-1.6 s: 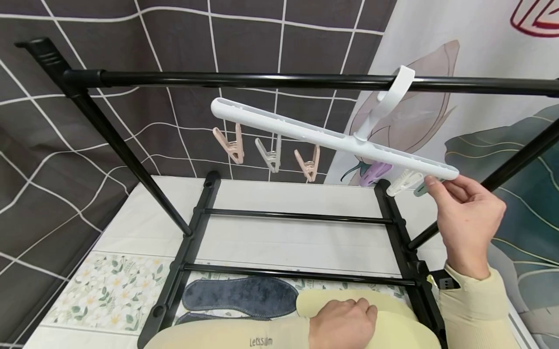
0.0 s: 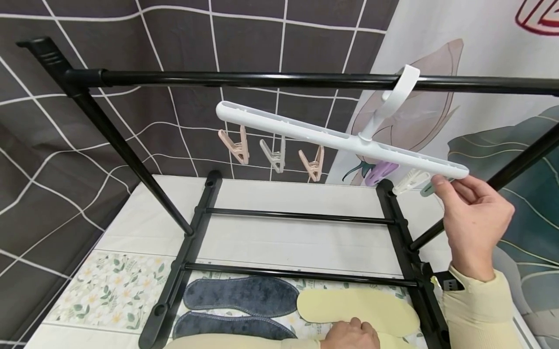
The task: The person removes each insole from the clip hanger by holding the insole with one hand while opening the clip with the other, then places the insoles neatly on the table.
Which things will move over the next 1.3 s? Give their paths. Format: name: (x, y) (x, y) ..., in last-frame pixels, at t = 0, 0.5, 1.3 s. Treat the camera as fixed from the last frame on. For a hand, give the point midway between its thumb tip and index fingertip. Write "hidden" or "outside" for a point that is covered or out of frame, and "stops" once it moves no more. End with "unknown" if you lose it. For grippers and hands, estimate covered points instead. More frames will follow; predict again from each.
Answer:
pale yellow insole: (383, 343) (382, 344) (365, 344)
left hand: outside outside (350, 324)

